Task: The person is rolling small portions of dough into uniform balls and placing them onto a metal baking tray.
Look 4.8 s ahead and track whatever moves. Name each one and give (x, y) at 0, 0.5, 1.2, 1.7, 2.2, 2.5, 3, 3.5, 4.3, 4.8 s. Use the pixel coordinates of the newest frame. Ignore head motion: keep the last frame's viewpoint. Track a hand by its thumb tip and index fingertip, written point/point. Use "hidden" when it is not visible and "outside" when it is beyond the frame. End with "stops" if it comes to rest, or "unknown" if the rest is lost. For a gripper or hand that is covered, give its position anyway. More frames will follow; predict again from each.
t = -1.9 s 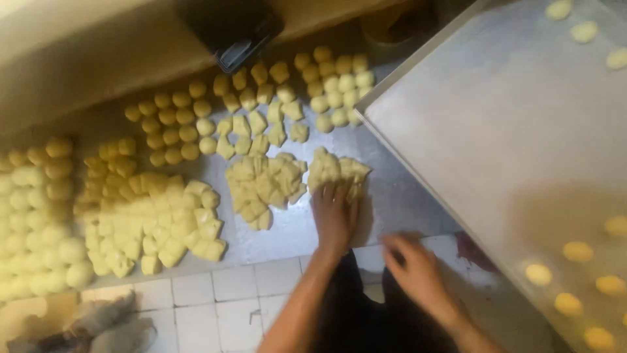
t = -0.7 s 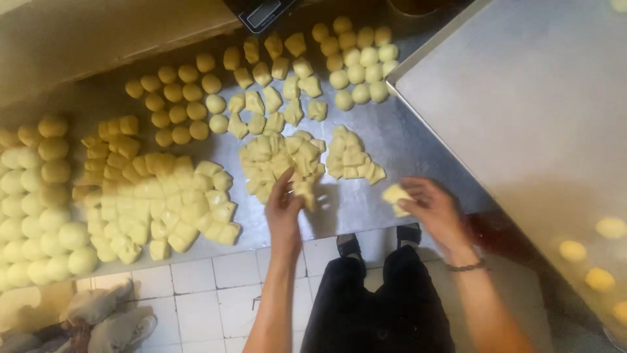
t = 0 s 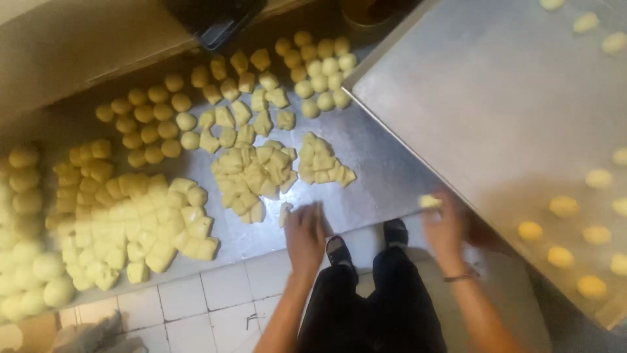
small yellow dough ball: (429, 202) (400, 196) (370, 216) (400, 194) (388, 200) (380, 205) (371, 214) (395, 203) (370, 213) (370, 206)
left hand: (332, 222)/(335, 205) (324, 228)/(327, 218) (327, 226)/(330, 215) (320, 225)/(322, 213) (328, 226)/(329, 214) (329, 228)/(331, 213) (328, 220)/(330, 209) (326, 229)/(329, 211) (332, 223)/(335, 211) (333, 212)/(335, 203)
right hand: (414, 207)/(421, 189) (394, 217)/(393, 210) (374, 220)/(373, 215) (391, 210)/(391, 201) (389, 213)/(386, 203) (383, 213)/(385, 201) (376, 211)/(376, 204) (380, 216)/(383, 201) (367, 219)/(372, 197) (365, 209)/(370, 192)

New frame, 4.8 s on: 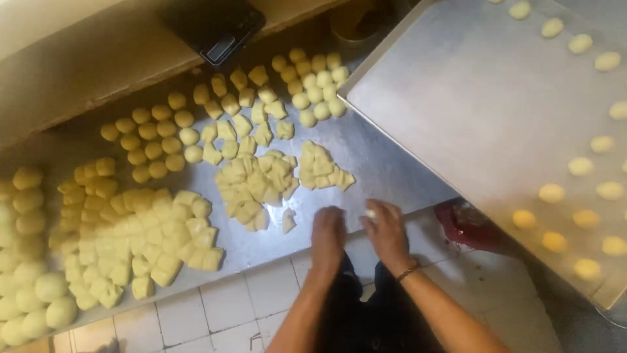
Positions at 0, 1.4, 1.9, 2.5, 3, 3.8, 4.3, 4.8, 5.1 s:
small yellow dough ball: (370, 214) (371, 216) (402, 220) (497, 196) (505, 199) stops
small yellow dough ball: hidden (336, 218) (367, 206) (469, 177) (475, 181) stops
small yellow dough piece: (288, 221) (288, 221) (288, 221) (288, 221) (288, 221) (303, 225) hidden hidden hidden
small yellow dough ball: hidden (354, 179) (354, 179) (354, 179) (354, 179) (381, 227) (393, 208) (371, 208) (367, 212)
left hand: (335, 217)/(337, 208) (344, 227)/(332, 205) (373, 210)/(359, 177) (463, 188)/(484, 135) (361, 226)/(352, 206) (316, 238)/(307, 223) (309, 231)/(312, 219) (334, 233)/(333, 216) (334, 225)/(335, 217)
right hand: (366, 214)/(371, 197) (362, 224)/(371, 195) (401, 226)/(419, 193) (485, 205)/(513, 159) (428, 229)/(435, 208) (390, 213)/(390, 195) (385, 217)/(383, 211) (377, 223)/(374, 217) (375, 224)/(370, 218)

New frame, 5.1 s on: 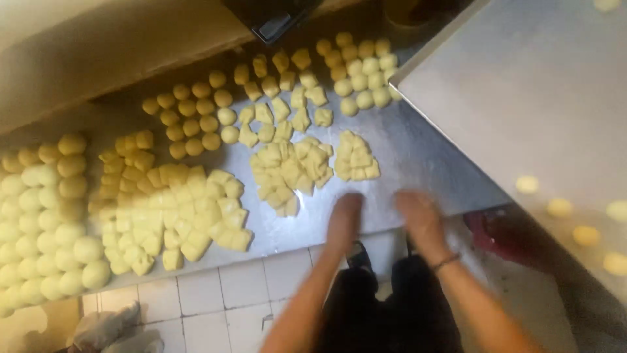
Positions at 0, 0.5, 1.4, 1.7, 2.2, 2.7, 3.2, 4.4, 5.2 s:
small yellow dough ball: (395, 202) (389, 209) hidden hidden hidden hidden hidden (390, 202) (491, 161)
left hand: (357, 212)/(359, 204) (363, 216)/(363, 205) (344, 210)/(343, 203) (339, 209)/(342, 199) (342, 208)/(342, 199) (332, 208)/(334, 205) (345, 212)/(346, 206) (361, 211)/(347, 186) (455, 147)/(477, 92)
right hand: (401, 215)/(397, 208) (391, 217)/(389, 206) (421, 199)/(422, 192) (415, 201)/(414, 195) (410, 209)/(414, 200) (403, 202)/(405, 196) (398, 210)/(400, 203) (381, 209)/(395, 181) (490, 167)/(514, 117)

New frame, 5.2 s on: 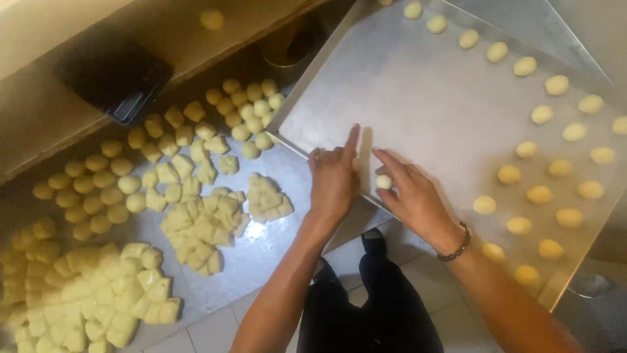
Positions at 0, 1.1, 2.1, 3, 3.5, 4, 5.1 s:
small yellow dough ball: hidden hidden (287, 210) (317, 212) (333, 212) hidden hidden
left hand: (351, 176)/(351, 126) (306, 234)/(284, 208) (225, 245)/(222, 233) (274, 262)/(275, 252) (263, 256)/(266, 247) (273, 255)/(276, 248) (282, 248)/(281, 243)
right hand: (380, 191)/(381, 145) (354, 176)/(338, 126) (307, 207)/(306, 179) (335, 221)/(334, 217) (327, 227)/(323, 220) (310, 243)/(308, 241) (321, 241)/(321, 232)

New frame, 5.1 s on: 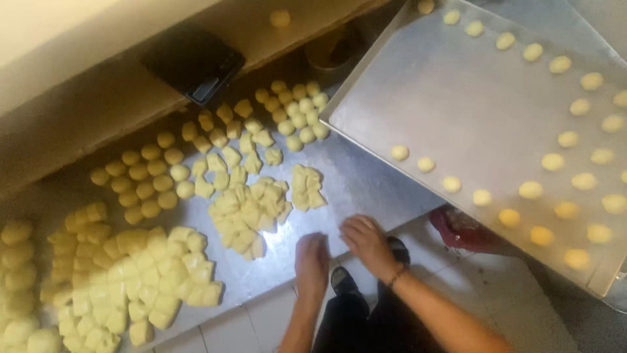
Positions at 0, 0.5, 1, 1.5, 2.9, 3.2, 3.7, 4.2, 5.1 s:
small yellow dough ball: hidden (362, 211) (350, 219) (350, 219) (377, 141) (374, 133) stops
small yellow dough ball: hidden hidden (307, 227) hidden (313, 229) (318, 228) (317, 219) (333, 231) (366, 210)
small yellow dough piece: hidden hidden hidden hidden hidden hidden (316, 194) (273, 200) hidden
left hand: (310, 236)/(309, 232) (311, 237)/(308, 226) (313, 241)/(314, 233) (310, 231)/(308, 222) (319, 233)/(296, 212) (324, 232)/(304, 210) (324, 219)/(309, 205) (279, 194)/(279, 185) (301, 254)/(300, 246)
right hand: (350, 231)/(350, 222) (357, 220)/(359, 206) (347, 232)/(343, 224) (348, 224)/(347, 209) (368, 157)/(373, 110) (373, 147)/(354, 102) (374, 150)/(363, 106) (331, 235)/(325, 214) (362, 226)/(359, 219)

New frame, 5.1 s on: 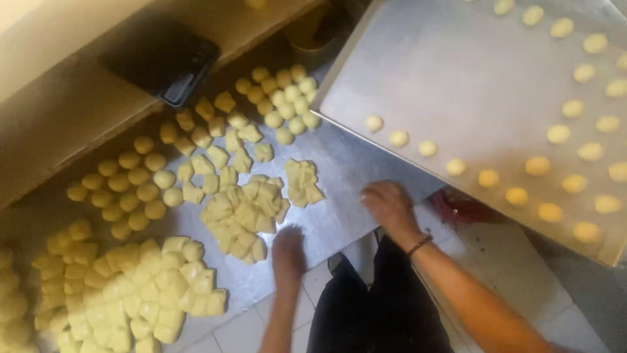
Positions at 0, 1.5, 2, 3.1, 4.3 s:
small yellow dough ball: (366, 197) (361, 188) hidden (358, 203) (351, 200)
left hand: (301, 245)/(299, 237) (284, 226)/(286, 222) (320, 242)/(318, 231) (311, 230)/(307, 217) (312, 220)/(312, 217)
right hand: (363, 214)/(360, 207) (355, 205)/(355, 197) (361, 224)/(359, 218) (349, 211)/(351, 194) (343, 206)/(345, 187)

